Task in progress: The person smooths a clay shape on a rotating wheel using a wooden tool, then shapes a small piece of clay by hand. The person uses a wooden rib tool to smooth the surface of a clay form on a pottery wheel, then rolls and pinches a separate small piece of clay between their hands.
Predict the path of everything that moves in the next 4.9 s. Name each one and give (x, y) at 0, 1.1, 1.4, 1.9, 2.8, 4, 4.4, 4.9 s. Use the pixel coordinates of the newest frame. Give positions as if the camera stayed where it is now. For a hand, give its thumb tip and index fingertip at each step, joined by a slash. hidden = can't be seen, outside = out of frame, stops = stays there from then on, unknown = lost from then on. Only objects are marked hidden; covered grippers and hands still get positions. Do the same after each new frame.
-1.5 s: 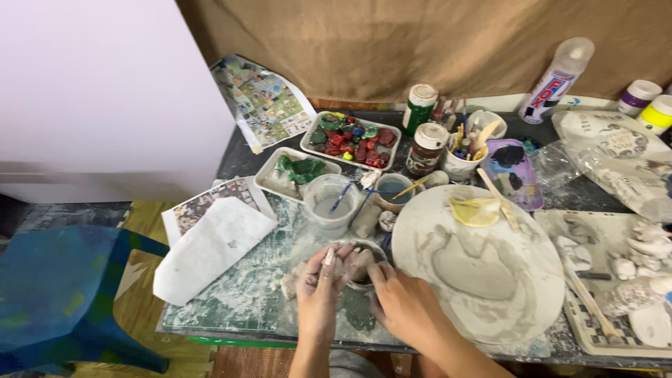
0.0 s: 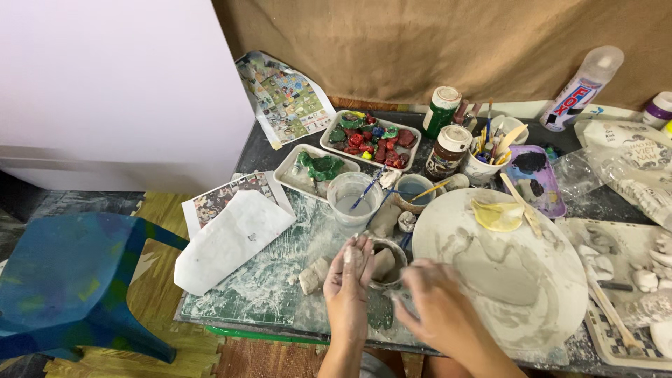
small piece of grey clay: (355, 259) (461, 255) (463, 250) (426, 249) (403, 255) (371, 258) (367, 262) (408, 262)
left hand: (345, 257)/(354, 240) (447, 257)/(464, 245) (448, 254)/(473, 242) (423, 247)/(424, 230) (398, 257)/(406, 239) (348, 249)/(363, 223) (350, 252)/(351, 225) (393, 254)/(403, 227)
right hand: (399, 300)/(406, 270) (477, 302)/(486, 288) (482, 303)/(482, 260) (481, 301)/(494, 293) (430, 311)/(445, 299) (404, 309)/(408, 279) (391, 308)/(395, 278) (425, 322)/(433, 303)

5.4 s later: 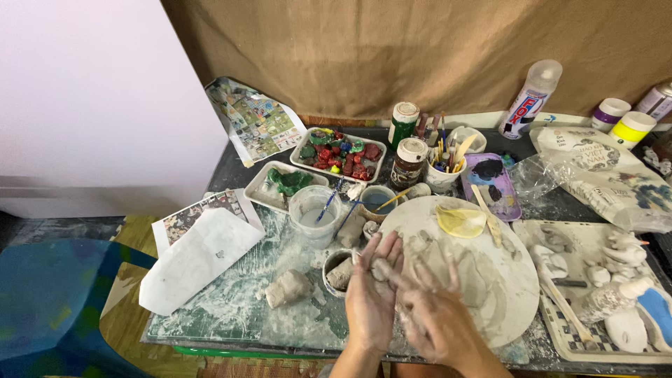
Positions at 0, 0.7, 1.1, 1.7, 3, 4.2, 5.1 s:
small piece of grey clay: (381, 269) (386, 270) (375, 267) (335, 269) (376, 273) (332, 270) hidden
left hand: (356, 258)/(379, 234) (358, 264)/(382, 236) (353, 258)/(369, 234) (311, 267)/(322, 242) (362, 264)/(364, 239) (326, 261)/(321, 246) (358, 269)/(368, 253)
right hand: (399, 312)/(404, 300) (399, 311)/(406, 301) (403, 303)/(410, 295) (363, 313)/(366, 290) (388, 317)/(397, 303) (360, 314)/(357, 282) (410, 310)/(413, 295)

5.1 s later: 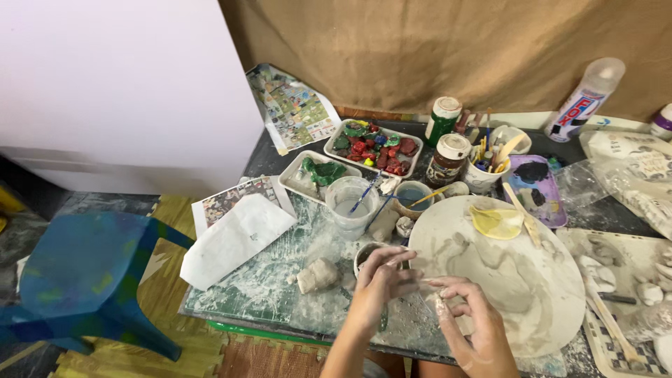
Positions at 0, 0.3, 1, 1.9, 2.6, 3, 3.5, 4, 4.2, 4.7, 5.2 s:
small piece of grey clay: hidden hidden hidden (401, 274) (375, 274) (347, 262) (369, 261) (397, 266) (401, 266) (410, 266) (368, 257)
left hand: (388, 263)/(399, 248) (343, 288)/(332, 263) (352, 293)/(340, 267) (394, 275)/(400, 264) (356, 270)/(377, 253) (332, 266)/(345, 244) (351, 264)/(370, 245) (383, 267)/(407, 251) (385, 266)/(412, 252) (391, 266)/(423, 255) (350, 258)/(374, 240)
right hand: (441, 309)/(446, 294) (440, 310)/(442, 296) (424, 308)/(426, 293) (410, 317)/(420, 297) (380, 318)/(387, 300) (383, 301)/(390, 276) (401, 308)/(403, 279) (405, 311)/(413, 295) (414, 309)/(425, 296) (431, 312)/(438, 301) (408, 306)/(412, 278)

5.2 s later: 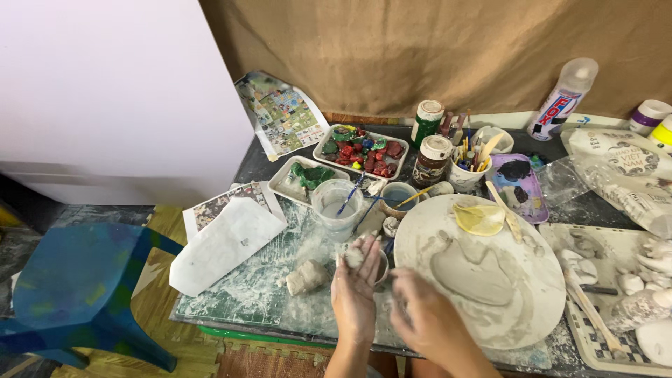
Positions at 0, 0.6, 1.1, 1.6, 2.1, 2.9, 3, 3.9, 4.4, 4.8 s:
small piece of grey clay: (354, 257) (351, 256) (390, 264) (420, 270) (457, 279) (479, 278) (482, 276) (515, 277) (517, 276) (514, 269)
left hand: (336, 259)/(359, 241) (335, 261)/(358, 241) (374, 264)/(406, 252) (415, 268)/(432, 265) (459, 286)/(470, 280) (480, 281)/(491, 279) (480, 280)/(491, 282) (511, 283)/(511, 271) (513, 277)/(520, 268) (513, 273)/(517, 273)
right hand: (394, 304)/(397, 276) (381, 295)/(388, 274) (398, 309)/(410, 295) (432, 299)/(453, 280) (461, 297)/(484, 274) (482, 296)/(510, 272) (483, 294)/(511, 268) (506, 293)/(545, 274) (509, 291)/(555, 277) (510, 291)/(543, 266)

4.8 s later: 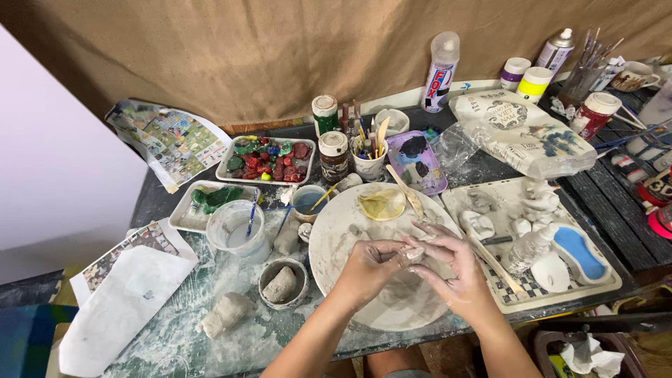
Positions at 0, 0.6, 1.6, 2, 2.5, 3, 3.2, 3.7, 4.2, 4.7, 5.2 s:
small piece of grey clay: (414, 252) (411, 256) (409, 254) (409, 253) (393, 249) (389, 247) (387, 246) stops
left hand: (412, 257)/(418, 254) (411, 261)/(416, 258) (413, 260)/(416, 234) (409, 260)/(409, 235) (386, 242)/(397, 234) (379, 238)/(391, 230) (375, 240)/(389, 231) (370, 240)/(385, 231) (371, 243)/(376, 223) (385, 256)/(364, 208) (385, 255)/(365, 210)
right hand: (417, 273)/(435, 244) (409, 275)/(434, 246) (409, 271)/(431, 232) (409, 272)/(429, 227) (403, 293)/(407, 259) (394, 292)/(395, 255) (397, 284)/(394, 243) (400, 287)/(395, 241) (393, 291)/(395, 247) (407, 285)/(423, 251) (394, 283)/(401, 244)

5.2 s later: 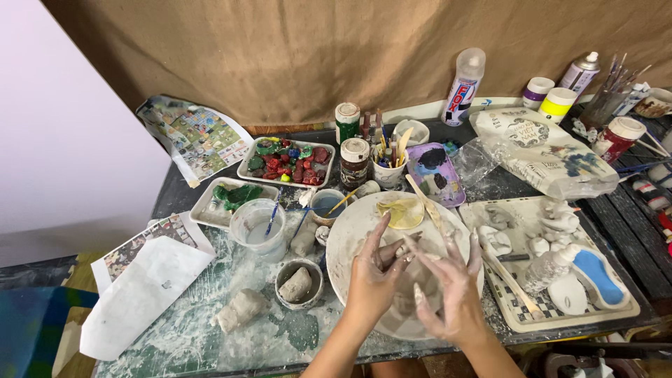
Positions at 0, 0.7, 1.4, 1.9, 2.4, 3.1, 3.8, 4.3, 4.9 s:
small piece of grey clay: (404, 250) (399, 248) (395, 252) (407, 266) (419, 280) (423, 281) (426, 287) stops
left hand: (405, 261)/(388, 215) (401, 261)/(377, 211) (400, 263)/(386, 217) (410, 280)/(418, 238) (414, 284)/(407, 247) (420, 281)/(409, 235) (425, 286)/(415, 240) stops
right hand: (415, 289)/(425, 250) (411, 289)/(403, 238) (415, 285)/(417, 256) (426, 287)/(435, 239) (419, 301)/(442, 256) (419, 298)/(442, 254) (427, 297)/(458, 260) (431, 300)/(467, 265) (428, 300)/(455, 267)

